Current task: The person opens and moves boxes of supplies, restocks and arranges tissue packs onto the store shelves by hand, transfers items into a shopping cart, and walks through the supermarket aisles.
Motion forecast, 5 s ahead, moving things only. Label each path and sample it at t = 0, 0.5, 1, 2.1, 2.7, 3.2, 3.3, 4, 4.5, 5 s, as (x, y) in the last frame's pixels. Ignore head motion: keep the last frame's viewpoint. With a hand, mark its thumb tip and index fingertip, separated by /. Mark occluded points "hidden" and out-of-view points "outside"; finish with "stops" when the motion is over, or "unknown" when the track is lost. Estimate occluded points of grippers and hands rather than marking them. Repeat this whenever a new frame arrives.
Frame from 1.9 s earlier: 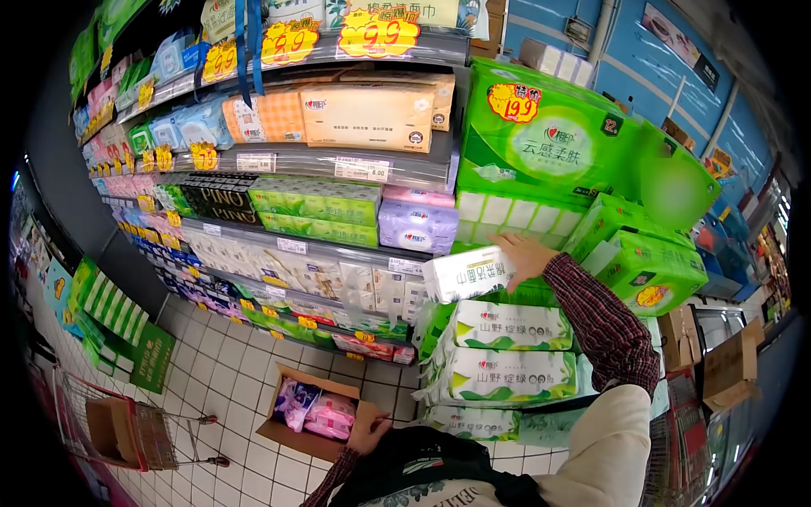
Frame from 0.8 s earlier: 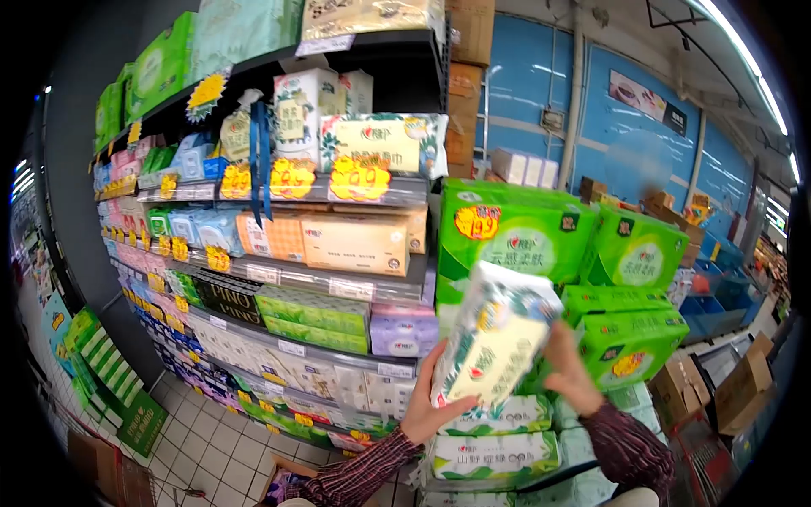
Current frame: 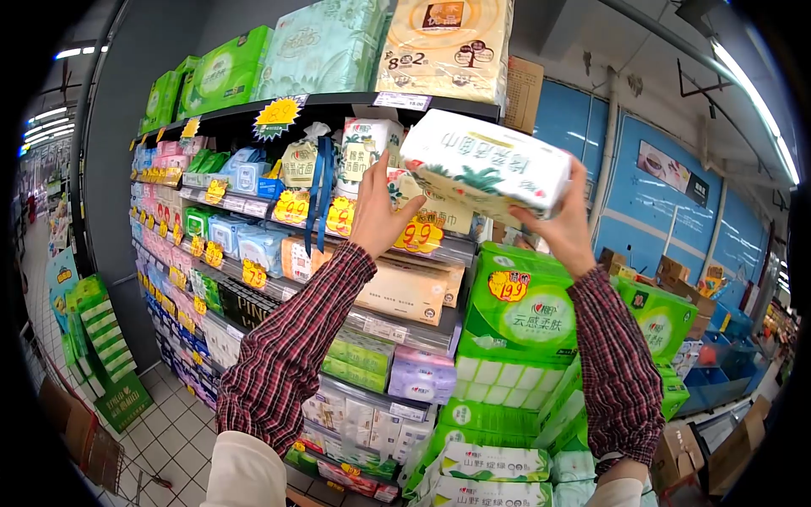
white and cream leaf-print tissue pack: (484, 166) (458, 152) (515, 175) (604, 244) (577, 236) (564, 248) (563, 245) (508, 192) (492, 184) (494, 184)
white and cream leaf-print tissue pack: (435, 207) (435, 207) (448, 205) (483, 181) (483, 176) (480, 177) (477, 177) (425, 171) (427, 168) (424, 163)
left hand: (422, 200)/(385, 152) (425, 195)/(387, 154) (423, 201)/(416, 168) (494, 197)/(493, 146) (492, 175)/(477, 144) (481, 190)/(468, 146) (478, 196)/(463, 145) (428, 150)/(402, 150) (432, 171)/(413, 129) (445, 184)/(441, 127)
right hand: (511, 212)/(556, 154) (489, 189)/(521, 139) (537, 214)/(575, 180) (617, 283)/(646, 263) (603, 258)/(618, 243) (592, 264)/(604, 248) (591, 261)/(604, 245) (531, 167)/(545, 148) (505, 154)/(518, 141) (495, 182)/(532, 151)

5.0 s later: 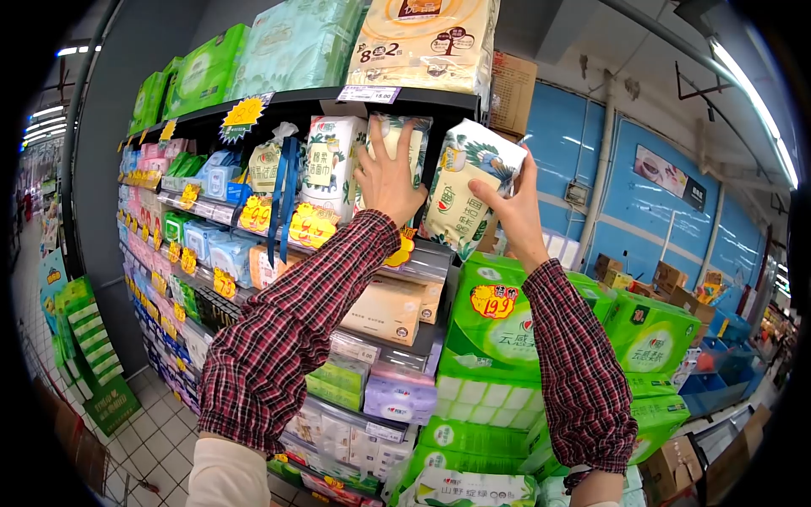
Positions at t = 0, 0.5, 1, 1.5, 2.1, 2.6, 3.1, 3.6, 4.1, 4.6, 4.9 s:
white and cream leaf-print tissue pack: (471, 188) (441, 181) (441, 181) (439, 180) (439, 181) (439, 181) (439, 181) (439, 181) hidden hidden hidden
white and cream leaf-print tissue pack: (395, 165) (382, 164) (378, 170) (378, 170) (378, 170) (378, 170) (378, 170) (378, 170) hidden hidden hidden
left hand: (418, 188)/(411, 123) (401, 182)/(390, 126) (367, 286)/(343, 228) (294, 486)/(289, 471) outside outside unknown
right hand: (471, 184)/(518, 148) (453, 143)/(455, 141) (447, 205)/(477, 188) (453, 223)/(462, 210) (460, 420)/(458, 419) outside unknown

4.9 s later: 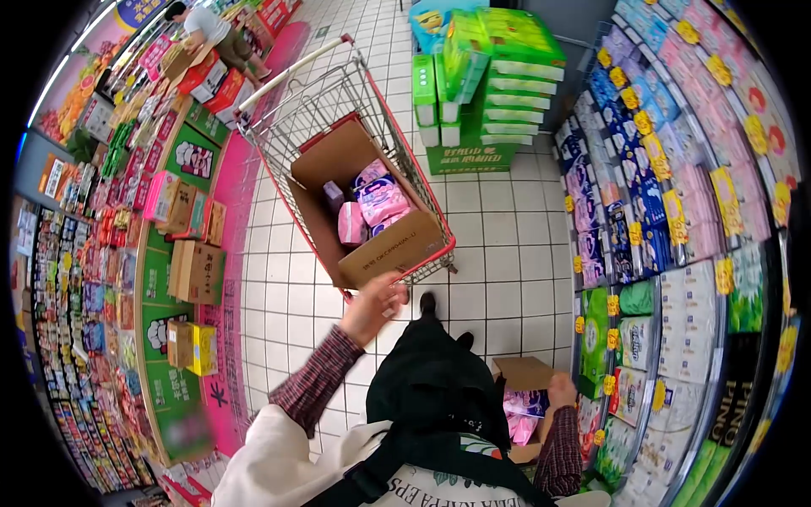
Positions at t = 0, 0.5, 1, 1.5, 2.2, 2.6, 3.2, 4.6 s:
left hand: (386, 279)/(397, 276) (351, 216)/(353, 220) (370, 223)/(365, 230) (358, 219)/(352, 222) (361, 366)/(366, 360) (317, 456)/(323, 450) outside unknown
right hand: (554, 376)/(555, 375) (518, 436)/(520, 434) (522, 345)/(528, 340) (498, 393)/(506, 391) (515, 372)/(519, 371) (410, 342)/(415, 339) (311, 440)/(311, 432) (386, 431)/(397, 429)

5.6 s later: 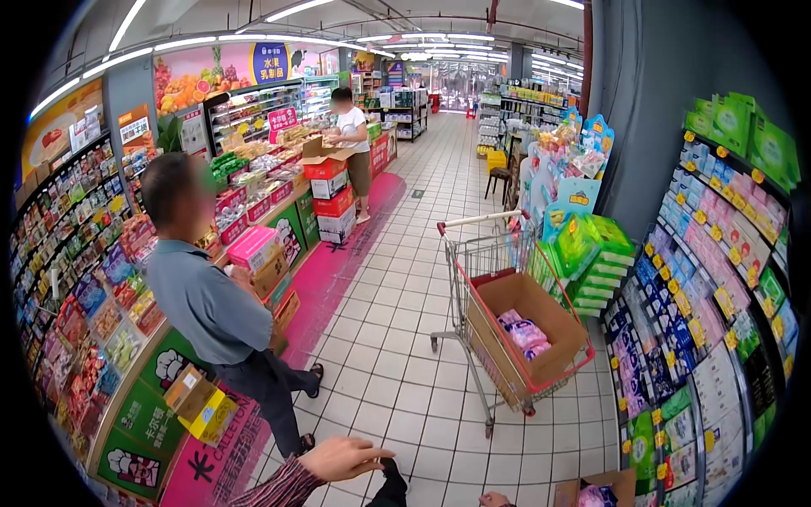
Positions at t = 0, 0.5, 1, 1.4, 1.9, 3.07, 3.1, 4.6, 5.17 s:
left hand: (382, 467)/(395, 452) (403, 328)/(415, 317) (399, 246)/(408, 242) (388, 221)/(393, 221) (432, 180)/(439, 180) (462, 139)/(465, 140) (462, 138)/(465, 139) (457, 124)/(458, 125) (458, 118)/(459, 118)
right hand: (477, 492)/(479, 494) (468, 430)/(470, 432) (467, 256)/(465, 257) (462, 200)/(461, 200) (465, 213)/(468, 214) (472, 169)/(473, 171) (472, 169)/(474, 171) (473, 161)/(475, 163) (472, 147)/(473, 150)

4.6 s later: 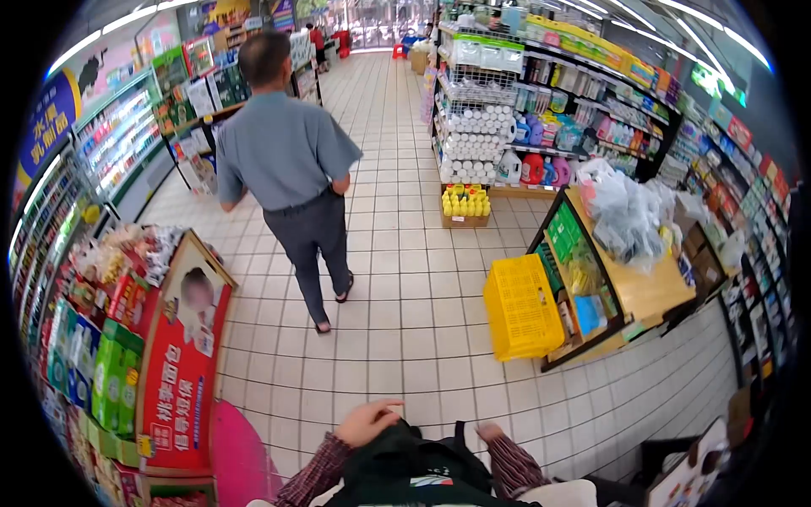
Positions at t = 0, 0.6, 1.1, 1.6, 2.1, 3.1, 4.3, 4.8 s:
left hand: (395, 416)/(401, 402) (382, 204)/(386, 202) (397, 123)/(401, 126) (364, 104)/(367, 107) (376, 35)/(378, 33) (388, 22)/(390, 21) (391, 20)/(393, 19) (390, 43)/(388, 45)
right hand: (469, 434)/(478, 434) (453, 309)/(457, 313) (451, 235)/(454, 244) (396, 142)/(398, 146) (423, 148)/(426, 152) (427, 106)/(430, 108) (419, 75)/(420, 77) (403, 53)/(403, 55)

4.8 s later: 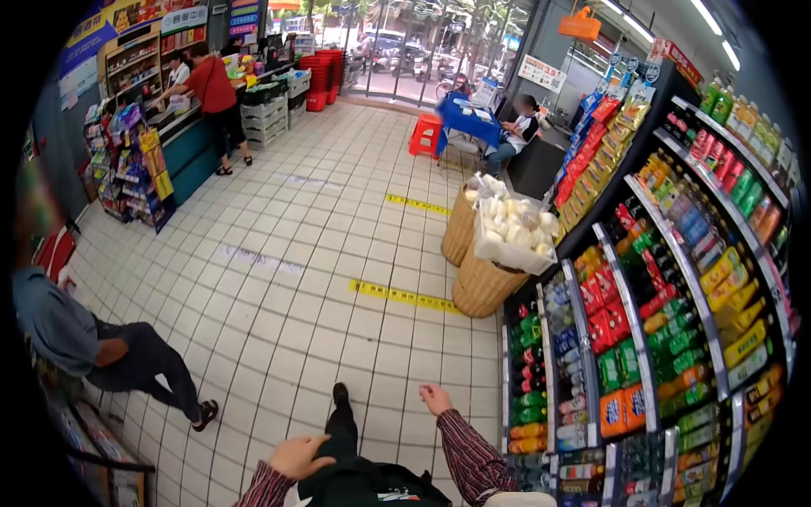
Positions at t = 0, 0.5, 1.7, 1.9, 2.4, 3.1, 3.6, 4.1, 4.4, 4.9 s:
left hand: (334, 462)/(325, 437) (381, 222)/(381, 212) (459, 116)/(459, 119) (484, 121)/(483, 124) (511, 136)/(511, 139) (584, 166)/(584, 168) (613, 181)/(613, 183) (644, 193)/(644, 196) (653, 202)/(653, 205) (643, 195)/(643, 196)
right hand: (421, 392)/(422, 392) (432, 374)/(438, 378) (456, 183)/(450, 188) (468, 181)/(460, 185) (509, 163)/(508, 167) (526, 207)/(522, 208) (613, 226)/(612, 229) (614, 241)/(613, 245) (628, 246)/(627, 249) (656, 228)/(656, 230)

